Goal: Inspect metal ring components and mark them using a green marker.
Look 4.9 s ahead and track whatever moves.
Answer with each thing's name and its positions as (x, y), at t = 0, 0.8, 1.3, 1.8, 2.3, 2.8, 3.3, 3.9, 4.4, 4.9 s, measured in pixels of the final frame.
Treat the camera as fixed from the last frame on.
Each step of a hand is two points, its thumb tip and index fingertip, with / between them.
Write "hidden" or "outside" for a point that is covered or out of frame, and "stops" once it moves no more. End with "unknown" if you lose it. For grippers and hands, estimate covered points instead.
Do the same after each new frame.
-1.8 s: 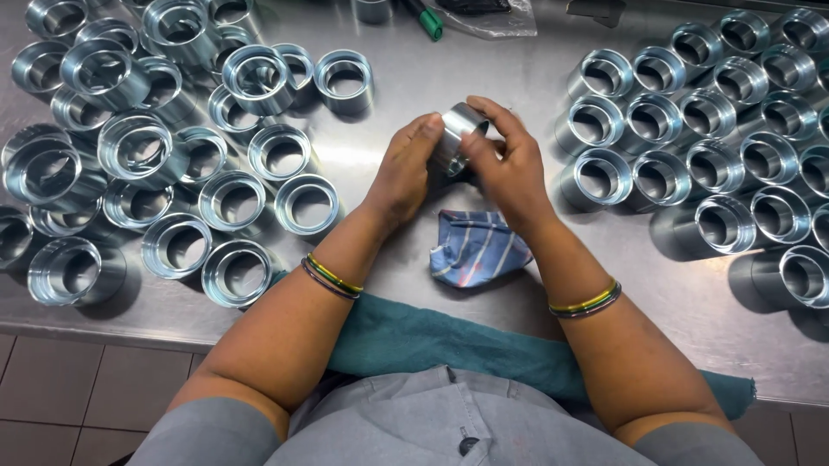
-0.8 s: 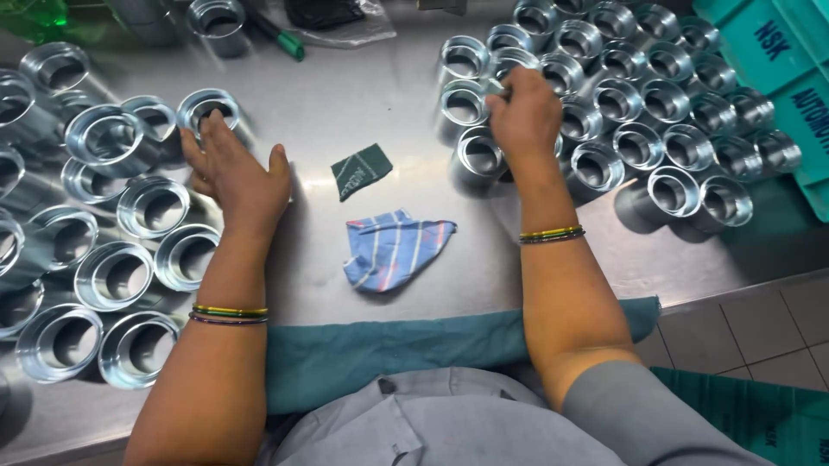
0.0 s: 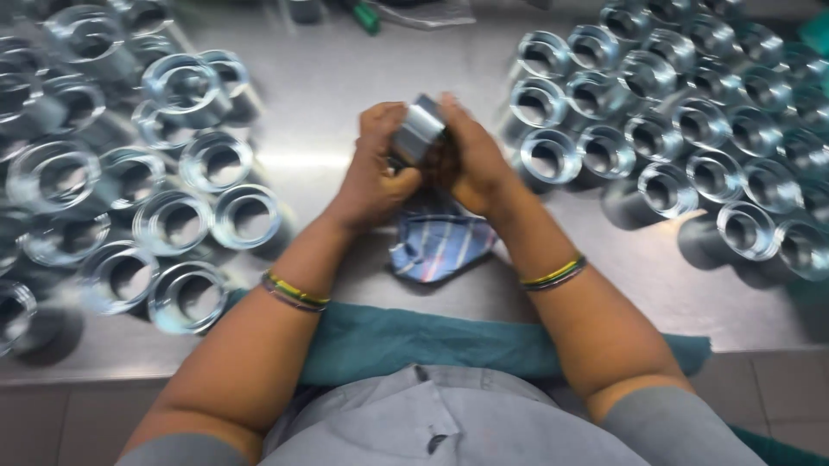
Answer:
shiny metal ring: (420, 128) (417, 131) (422, 131) (383, 123) (582, 82) (601, 87) stops
shiny metal ring: (183, 88) (183, 88) (183, 88) (183, 88) (226, 91) (395, 121) (428, 133) (425, 133) (414, 126) (475, 108)
shiny metal ring: (223, 79) (223, 79) (223, 79) (223, 79) (223, 79) (223, 79) (223, 79) (223, 79) (223, 79) (243, 76)
left hand: (411, 166)/(410, 113) (420, 170)/(420, 113) (424, 172)/(427, 116) (354, 93)/(377, 118) (265, 115)/(241, 102) (405, 146)/(396, 116) (430, 176)/(432, 121) (423, 174)/(428, 119) (371, 106)/(401, 122) (327, 113)/(264, 70)
right hand: (436, 109)/(419, 120) (433, 122)/(419, 108) (436, 118)/(427, 104) (433, 112)/(414, 128) (543, 107)/(564, 94) (402, 151)/(413, 111) (427, 127)/(429, 112) (429, 135)/(427, 109) (460, 115)/(440, 131) (459, 135)/(475, 113)

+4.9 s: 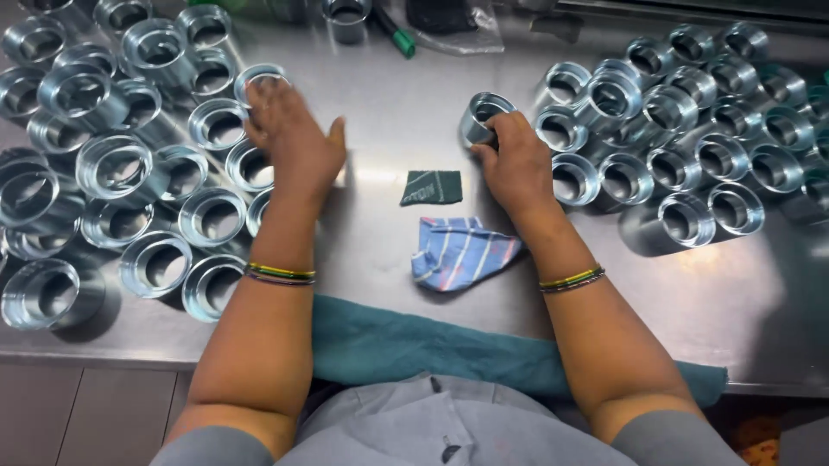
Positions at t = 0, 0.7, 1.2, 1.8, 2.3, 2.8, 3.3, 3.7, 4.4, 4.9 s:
shiny metal ring: (487, 119) (513, 107) stops
shiny metal ring: (263, 88) (431, 132) (448, 149) (450, 146) (430, 138) (432, 152) (424, 141) (549, 110) (555, 106) (555, 106)
shiny metal ring: (254, 166) (254, 166) (254, 166) (254, 166) (254, 166) (254, 166) (254, 166) (254, 166) (365, 117) (373, 114)
small dark green printed scrap: (431, 188) (431, 188) (431, 188) (431, 188) (431, 188) (431, 188) (431, 188) (431, 188) (431, 188) (432, 126)
left hand: (342, 124)/(283, 83) (433, 165)/(426, 125) (444, 186)/(453, 138) (440, 185)/(451, 132) (403, 121)/(420, 130) (399, 118)/(421, 137) (371, 108)/(429, 129) (365, 137)/(321, 103) (382, 131)/(374, 124) (385, 144)/(377, 113)
right hand: (471, 146)/(488, 124) (453, 142)/(465, 118) (451, 145)/(449, 120) (456, 138)/(449, 110) (474, 131)/(450, 141) (425, 173)/(438, 125) (414, 186)/(403, 142) (525, 137)/(527, 121) (418, 204)/(413, 168) (419, 193)/(418, 156)

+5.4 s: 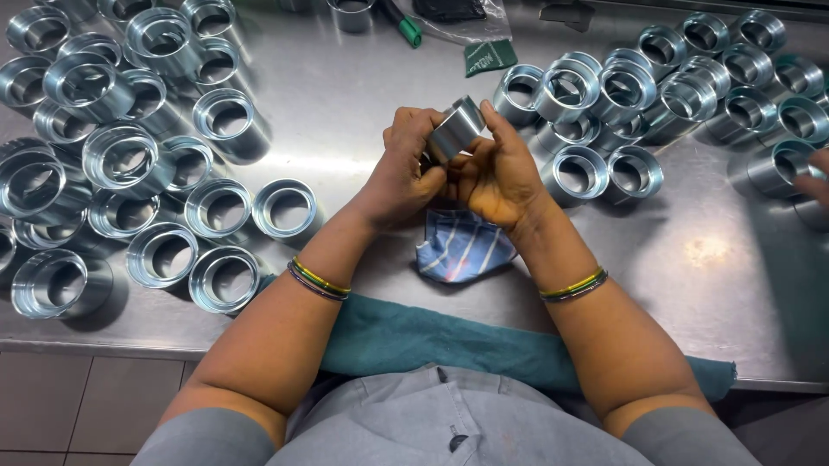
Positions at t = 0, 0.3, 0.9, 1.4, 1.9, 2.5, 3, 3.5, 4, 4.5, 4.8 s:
shiny metal ring: (456, 129) (458, 138) (459, 140) (443, 135) (428, 134) (446, 153) (532, 152) stops
shiny metal ring: (228, 122) (228, 122) (228, 122) (228, 122) (228, 122) (228, 122) (365, 137) (448, 141) (446, 140) (439, 142) (435, 138)
left hand: (436, 174)/(451, 125) (442, 176)/(456, 129) (447, 179)/(456, 128) (444, 161)/(450, 133) (357, 94)/(409, 129) (373, 115)/(336, 101) (394, 154)/(368, 139) (449, 175)/(451, 129) (445, 178)/(451, 121) (459, 176)/(450, 119) (444, 155)/(457, 130)
right hand: (481, 113)/(445, 126) (481, 115)/(456, 125) (482, 118)/(454, 117) (469, 130)/(454, 120) (472, 131)/(455, 137) (439, 184)/(447, 172) (428, 188)/(433, 175) (471, 131)/(448, 125) (472, 131)/(449, 128) (475, 125)/(448, 139) (473, 124)/(444, 143)

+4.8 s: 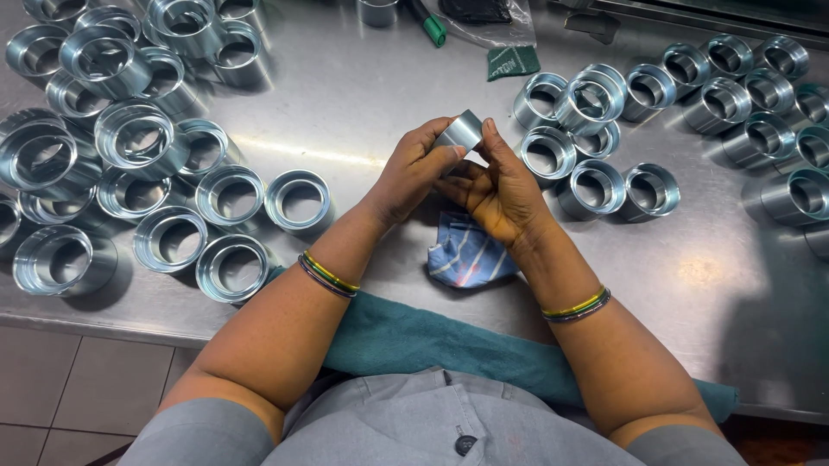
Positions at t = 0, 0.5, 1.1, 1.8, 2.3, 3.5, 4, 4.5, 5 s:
shiny metal ring: (460, 135) (449, 137) (451, 132) (455, 133) (461, 138) (462, 142) (403, 117) (345, 122) (378, 116)
green marker: (426, 22) (426, 22) (426, 22) (426, 22) (426, 22) (426, 22) (426, 22) (452, 70) (478, 117)
left hand: (459, 152)/(473, 127) (444, 140)/(466, 120) (441, 142)/(464, 117) (464, 173)/(452, 117) (465, 181)/(463, 125) (467, 183)/(468, 134) (434, 131)/(421, 115) (408, 99)/(382, 88) (416, 84)/(414, 83)
right hand: (492, 122)/(458, 139) (480, 129)/(456, 136) (473, 132)/(463, 124) (467, 151)/(465, 116) (473, 151)/(471, 120) (474, 158)/(475, 120) (464, 117)/(462, 97) (429, 68)/(429, 52) (483, 119)/(486, 119)

